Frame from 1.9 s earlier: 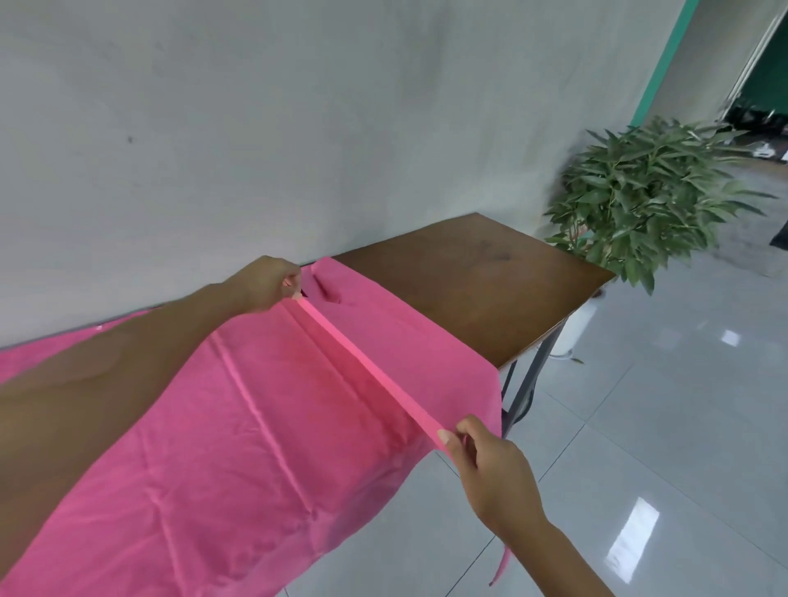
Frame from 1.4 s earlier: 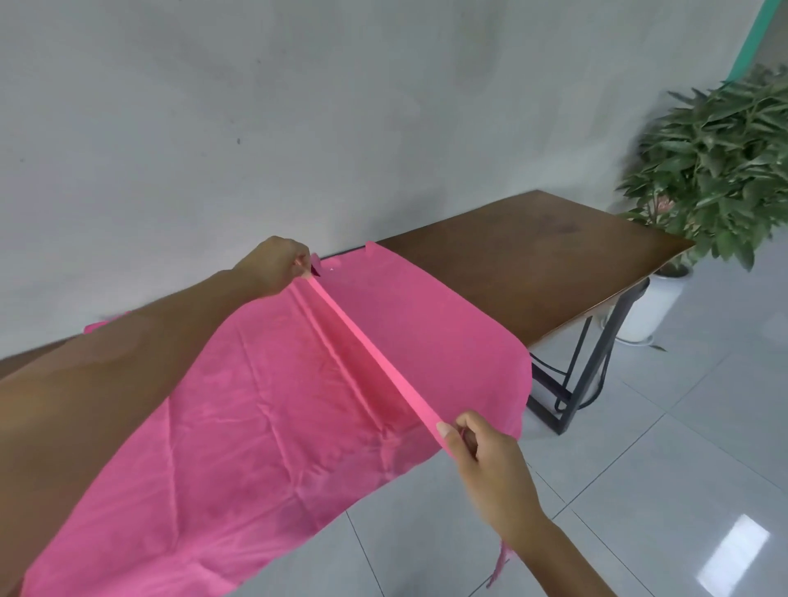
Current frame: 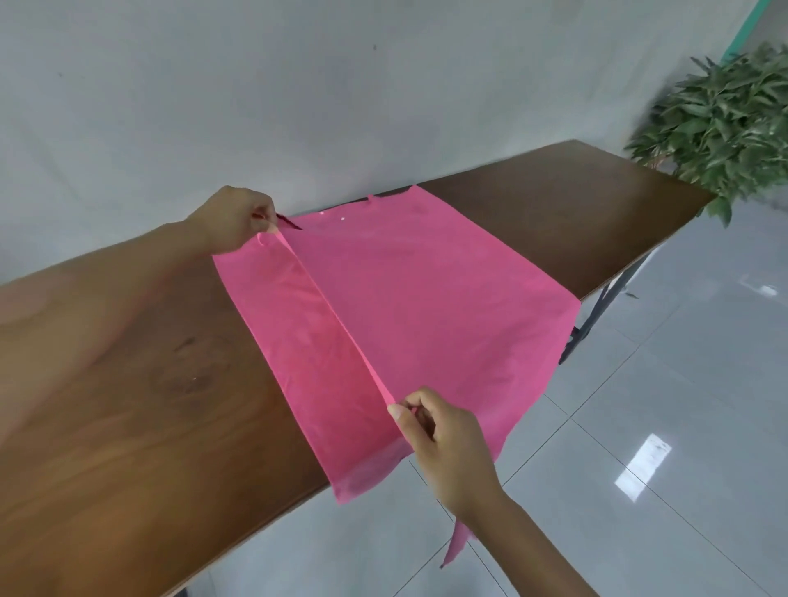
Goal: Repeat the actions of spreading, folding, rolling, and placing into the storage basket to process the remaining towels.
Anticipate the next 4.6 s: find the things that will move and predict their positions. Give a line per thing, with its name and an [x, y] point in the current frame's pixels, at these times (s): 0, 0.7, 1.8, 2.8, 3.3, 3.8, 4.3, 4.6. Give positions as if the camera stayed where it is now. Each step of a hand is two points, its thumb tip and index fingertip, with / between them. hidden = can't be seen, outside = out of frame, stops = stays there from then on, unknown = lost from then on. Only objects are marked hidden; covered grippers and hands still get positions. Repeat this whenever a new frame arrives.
pink cloth towel: [400, 320] [367, 324] [431, 311] [391, 289] [382, 260] [356, 263] [340, 262] [338, 253]
left hand: [267, 231]/[266, 232] [283, 343]/[269, 348] [362, 381]/[362, 370] [339, 257]/[328, 256] [287, 245]/[281, 242] [257, 251]/[240, 249] [227, 245]/[225, 247] [227, 228]/[226, 235]
right hand: [393, 407]/[405, 430] [344, 464]/[353, 476] [461, 344]/[467, 356] [417, 273]/[425, 280] [350, 221]/[354, 227] [263, 212]/[264, 227] [245, 197]/[249, 219] [252, 187]/[252, 206]

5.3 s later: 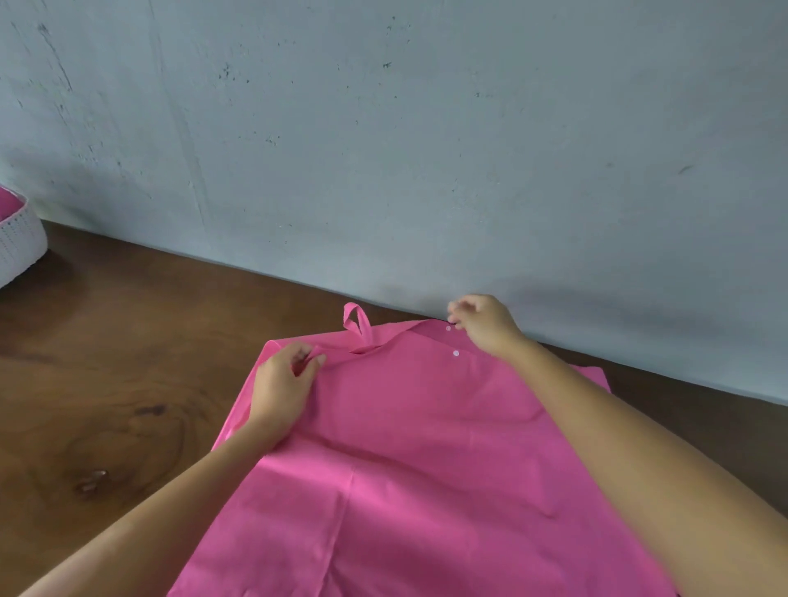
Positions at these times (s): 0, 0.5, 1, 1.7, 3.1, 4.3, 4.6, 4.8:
pink cloth towel: [412, 480] [433, 481] [435, 470] [437, 484] outside outside hidden hidden
left hand: [319, 358]/[318, 367] [324, 366]/[324, 372] [325, 365]/[328, 368] [309, 344]/[307, 352] [215, 419]/[213, 415] outside outside outside
right hand: [453, 305]/[449, 318] [547, 350]/[539, 352] [543, 361]/[548, 373] [664, 366]/[654, 372] outside outside outside outside

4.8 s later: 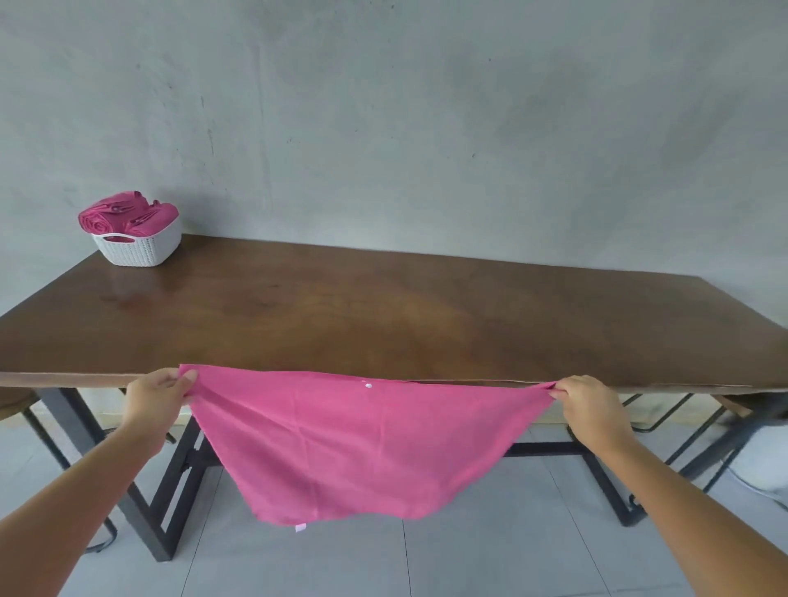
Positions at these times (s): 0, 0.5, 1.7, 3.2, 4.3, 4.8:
pink cloth towel: [363, 441] [359, 496] [389, 473] [417, 419] [396, 359] [396, 334]
left hand: [193, 376]/[197, 384] [168, 380]/[180, 385] [251, 366]/[253, 367] [291, 336]/[291, 329] [304, 261]/[305, 259] [311, 244]/[312, 241]
right hand: [570, 402]/[564, 407] [565, 433]/[595, 453] [570, 421]/[573, 426] [552, 347]/[548, 348] [495, 281]/[494, 282] [484, 262]/[484, 262]

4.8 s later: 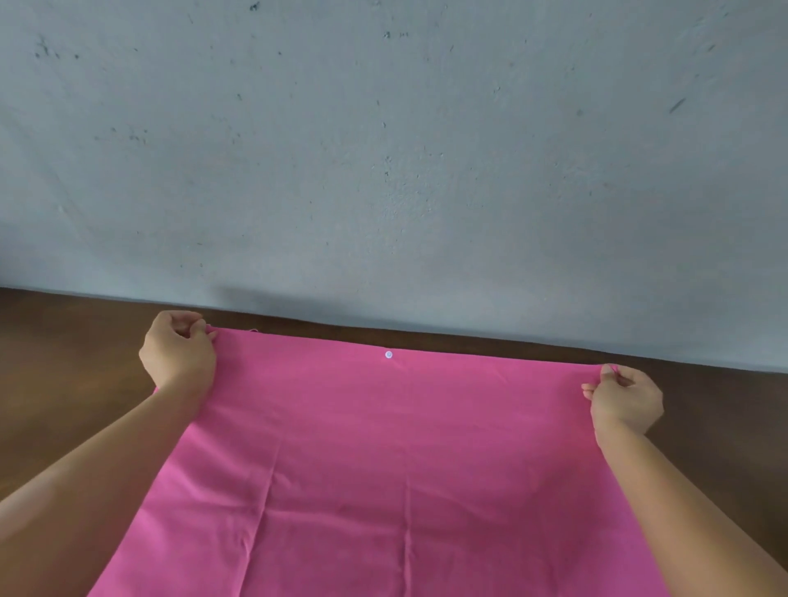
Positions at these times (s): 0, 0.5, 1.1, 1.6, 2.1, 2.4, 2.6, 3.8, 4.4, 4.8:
pink cloth towel: [394, 486] [391, 474] [382, 515] [382, 515] [382, 515] [388, 529] [398, 523] [436, 574] outside outside
left hand: [195, 327]/[199, 318] [205, 310]/[212, 302] [307, 358]/[301, 337] [504, 573]/[500, 528] outside outside outside [699, 561]/[713, 578] [607, 534]/[615, 554] [437, 543]/[441, 563]
right hand: [611, 369]/[608, 365] [597, 344]/[596, 340] [605, 378]/[619, 365] outside/[682, 594] outside outside outside outside unknown

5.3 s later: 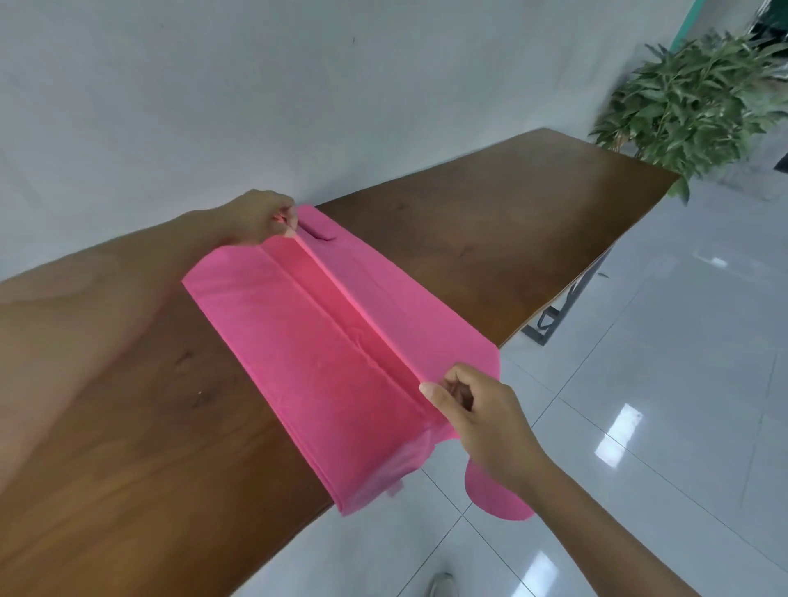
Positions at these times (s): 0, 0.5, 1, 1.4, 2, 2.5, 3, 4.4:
pink cloth towel: [351, 345] [341, 347] [340, 356] [340, 356] [340, 356] [340, 356] [323, 316] [300, 305]
left hand: [286, 233]/[288, 231] [218, 296]/[223, 298] [305, 334]/[301, 332] [344, 345]/[340, 344] [330, 307]/[314, 291] [315, 268]/[299, 263] [297, 248]/[289, 241] [185, 261]/[185, 269]
right hand: [425, 385]/[452, 410] [320, 484]/[344, 503] [395, 451]/[410, 471] [452, 378]/[463, 396] [450, 324]/[462, 337] [418, 277]/[425, 288] [375, 248]/[379, 251] [312, 216]/[314, 217]

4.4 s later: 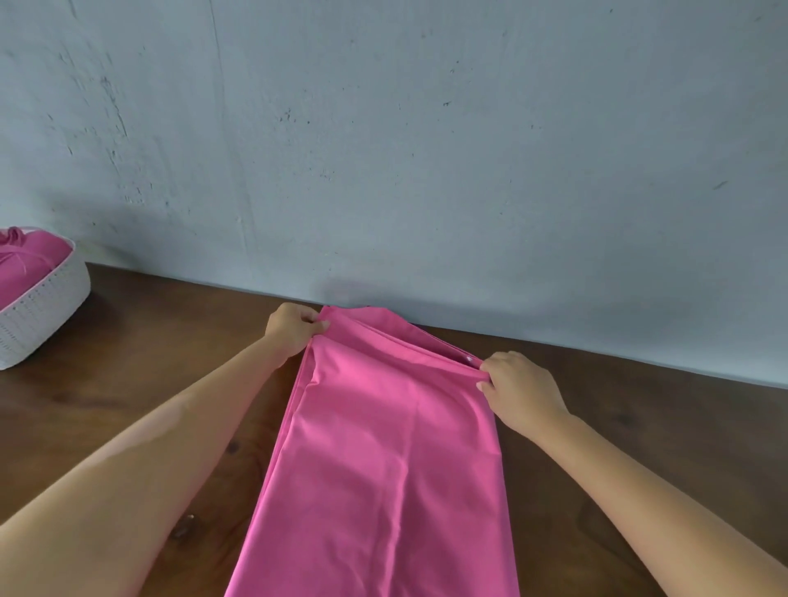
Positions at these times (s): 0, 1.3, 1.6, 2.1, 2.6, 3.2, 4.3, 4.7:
pink cloth towel: [388, 468] [389, 483] [392, 511] outside outside outside hidden hidden
left hand: [328, 326]/[322, 333] [351, 320]/[341, 323] [333, 335]/[328, 344] [316, 435]/[301, 432] outside outside unknown
right hand: [482, 373]/[484, 372] [506, 421]/[500, 412] [532, 425]/[529, 415] [568, 489]/[562, 475] outside outside unknown

